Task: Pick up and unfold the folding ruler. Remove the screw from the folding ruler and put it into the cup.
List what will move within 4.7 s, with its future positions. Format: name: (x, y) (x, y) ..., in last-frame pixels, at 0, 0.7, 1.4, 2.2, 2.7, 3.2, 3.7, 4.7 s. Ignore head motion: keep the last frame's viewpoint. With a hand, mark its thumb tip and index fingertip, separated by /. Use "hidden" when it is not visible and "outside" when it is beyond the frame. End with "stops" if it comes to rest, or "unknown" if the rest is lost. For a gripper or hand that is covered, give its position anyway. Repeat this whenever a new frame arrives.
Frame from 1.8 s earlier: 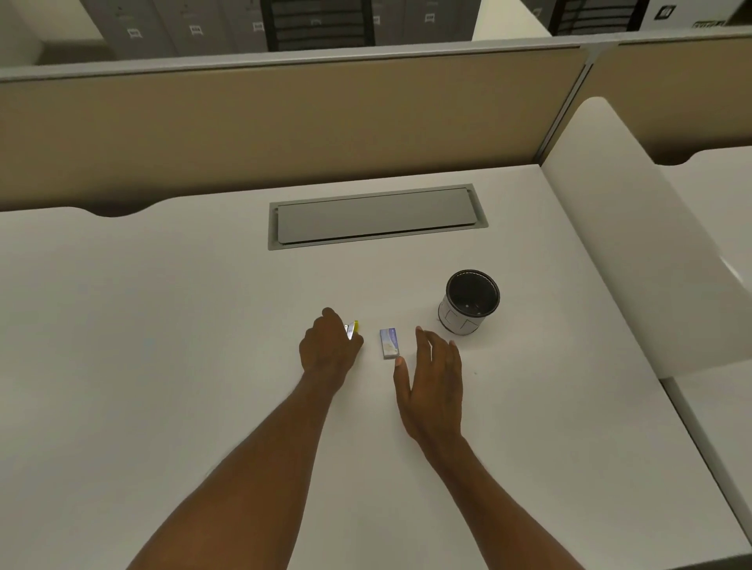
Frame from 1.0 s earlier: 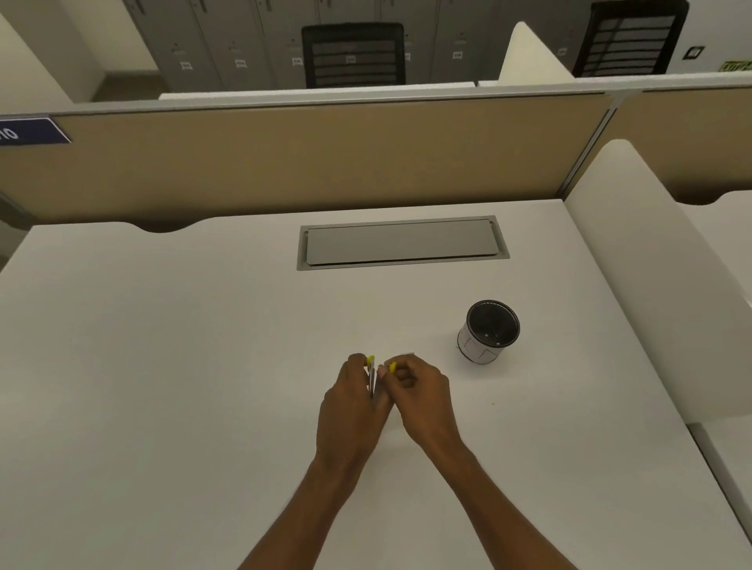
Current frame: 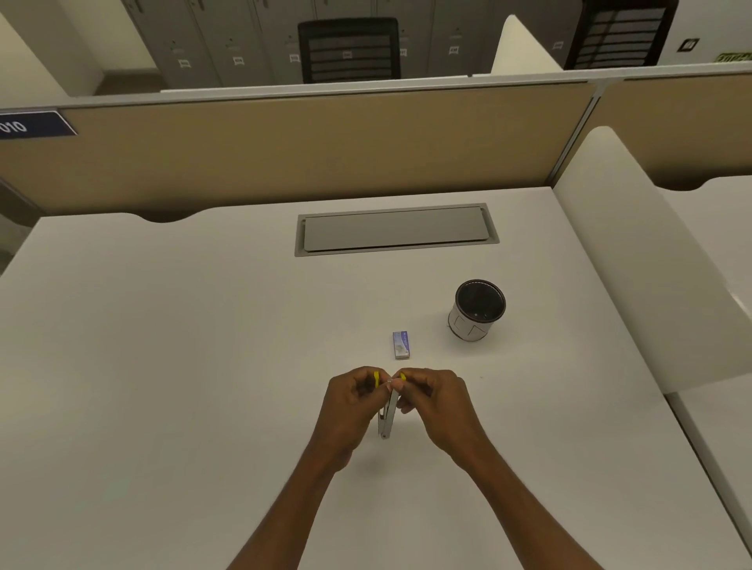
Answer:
metal folding ruler with yellow tips (stapler-like): (388, 409) (377, 389) (384, 389) (388, 407) (389, 410) (385, 415) (388, 414) (378, 395)
left hand: (395, 380)/(392, 390) (358, 345)/(367, 351) (371, 332)/(392, 328) (374, 350)/(395, 345) (380, 349)/(399, 346) (378, 356)/(406, 354) (378, 358)/(400, 353) (367, 337)/(396, 333)
right hand: (394, 377)/(391, 391) (413, 369)/(412, 363) (389, 421)/(402, 416) (382, 355)/(383, 351) (387, 366)/(386, 362) (385, 375)/(386, 371) (400, 372)/(389, 367) (385, 354)/(380, 335)

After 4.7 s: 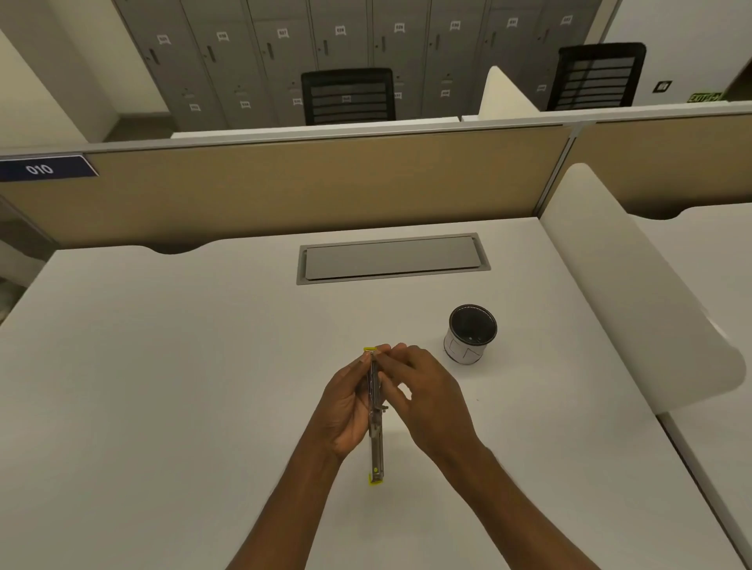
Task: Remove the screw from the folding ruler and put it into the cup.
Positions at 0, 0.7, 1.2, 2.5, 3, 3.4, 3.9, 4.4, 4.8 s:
metal folding ruler with yellow tips (stapler-like): (376, 415) (377, 422) (375, 427) (386, 440) (388, 449) (387, 442) (384, 445) (386, 459) (388, 455)
left hand: (365, 360)/(392, 355) (375, 364)/(403, 362) (378, 366)/(403, 365) (388, 379)/(401, 385) (391, 389)/(409, 394) (389, 384)/(409, 388) (385, 386)/(402, 390) (393, 404)/(405, 411) (388, 398)/(405, 405)
right hand: (382, 374)/(377, 356) (388, 384)/(390, 364) (386, 388)/(389, 379) (391, 403)/(391, 399) (393, 431)/(402, 413) (393, 405)/(396, 399) (383, 410)/(383, 408) (391, 418)/(387, 417) (395, 421)/(392, 422)

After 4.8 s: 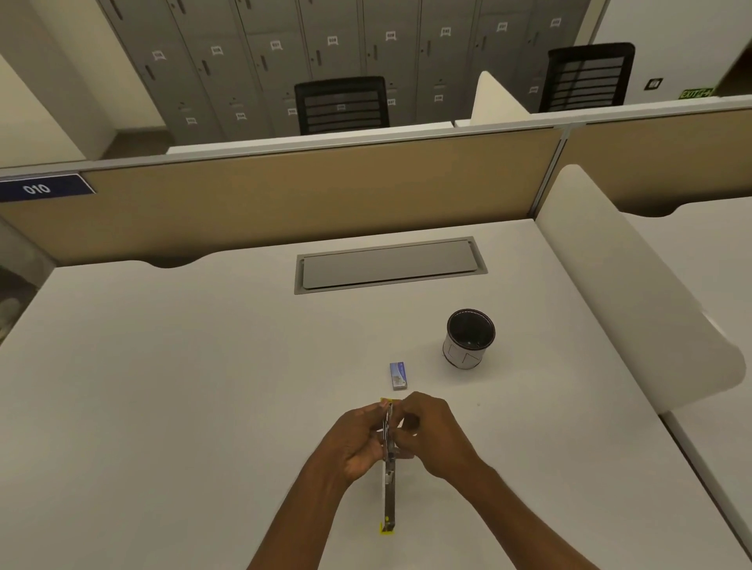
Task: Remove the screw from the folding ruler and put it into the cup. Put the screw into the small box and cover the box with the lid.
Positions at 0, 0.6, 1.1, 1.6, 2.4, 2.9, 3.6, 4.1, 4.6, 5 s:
metal folding ruler with yellow tips (stapler-like): (389, 464) (390, 460) (410, 448) (445, 404) (446, 387) (426, 385) (349, 397) (343, 404) (341, 424) (341, 424)
small blue and white box: (398, 375) (398, 375) (398, 375) (398, 375) (398, 375) (398, 375) (399, 376) (390, 383) (383, 384) (382, 374)
left hand: (387, 406)/(405, 413) (390, 401)/(407, 406) (404, 392)/(418, 394) (428, 371)/(442, 373) (424, 367)/(438, 370) (405, 364)/(415, 367) (354, 375)/(354, 372) (357, 378)/(353, 377) (351, 376)/(341, 370) (367, 362)/(371, 352)
right hand: (395, 430)/(391, 431) (393, 420)/(396, 418) (425, 389)/(415, 385) (471, 341)/(469, 332) (465, 342)/(471, 343) (459, 317)/(455, 324) (400, 387)/(399, 356) (396, 397)/(389, 375) (392, 394)/(388, 377) (395, 382)/(390, 368)

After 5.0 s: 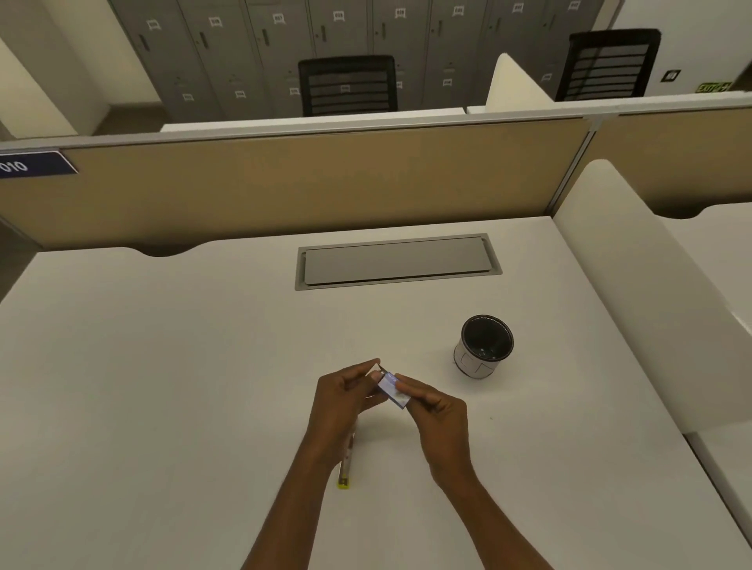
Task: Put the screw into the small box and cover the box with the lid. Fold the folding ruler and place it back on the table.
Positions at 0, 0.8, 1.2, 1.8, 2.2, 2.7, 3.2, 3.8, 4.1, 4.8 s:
metal folding ruler with yellow tips (stapler-like): (349, 449) (349, 449) (349, 449) (349, 449) (349, 449) (349, 449) (349, 449) (349, 449) (356, 400) (365, 415)
small blue and white box: (391, 387) (399, 408) (398, 404) (392, 397) (398, 392) (419, 393) stops
left hand: (375, 373)/(380, 361) (384, 371)/(392, 368) (384, 372)/(396, 371) (377, 372)/(382, 368) (388, 374)/(394, 371) (425, 415)/(420, 380) (430, 404)/(422, 377) (382, 409)/(344, 408) (355, 419)/(352, 422) (366, 417)/(367, 412)
right hand: (405, 397)/(401, 381) (387, 387)/(388, 381) (396, 393)/(398, 379) (407, 403)/(401, 406) (410, 395)/(405, 393) (428, 398)/(426, 398) (445, 409)/(441, 408) (411, 403)/(409, 400) (399, 407)/(396, 397) (392, 405)/(386, 398)

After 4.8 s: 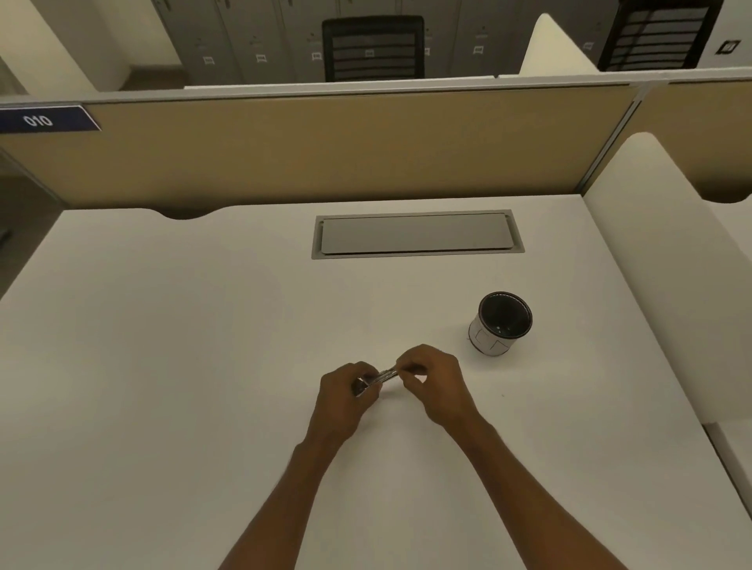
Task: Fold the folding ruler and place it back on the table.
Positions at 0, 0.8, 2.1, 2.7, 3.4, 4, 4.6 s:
metal folding ruler with yellow tips (stapler-like): (380, 377) (402, 342) (411, 353) (408, 367) (425, 354) (432, 372) (432, 391)
left hand: (378, 385)/(379, 381) (395, 336)/(395, 323) (398, 349)/(398, 342) (405, 352)/(413, 345) (404, 353)/(406, 344) (376, 378)/(389, 361) (410, 356)/(404, 341)
right hand: (404, 374)/(399, 368) (411, 327)/(412, 309) (438, 337)/(434, 330) (399, 351)/(397, 345) (426, 328)/(449, 313) (451, 339)/(460, 337) (421, 353)/(427, 340)

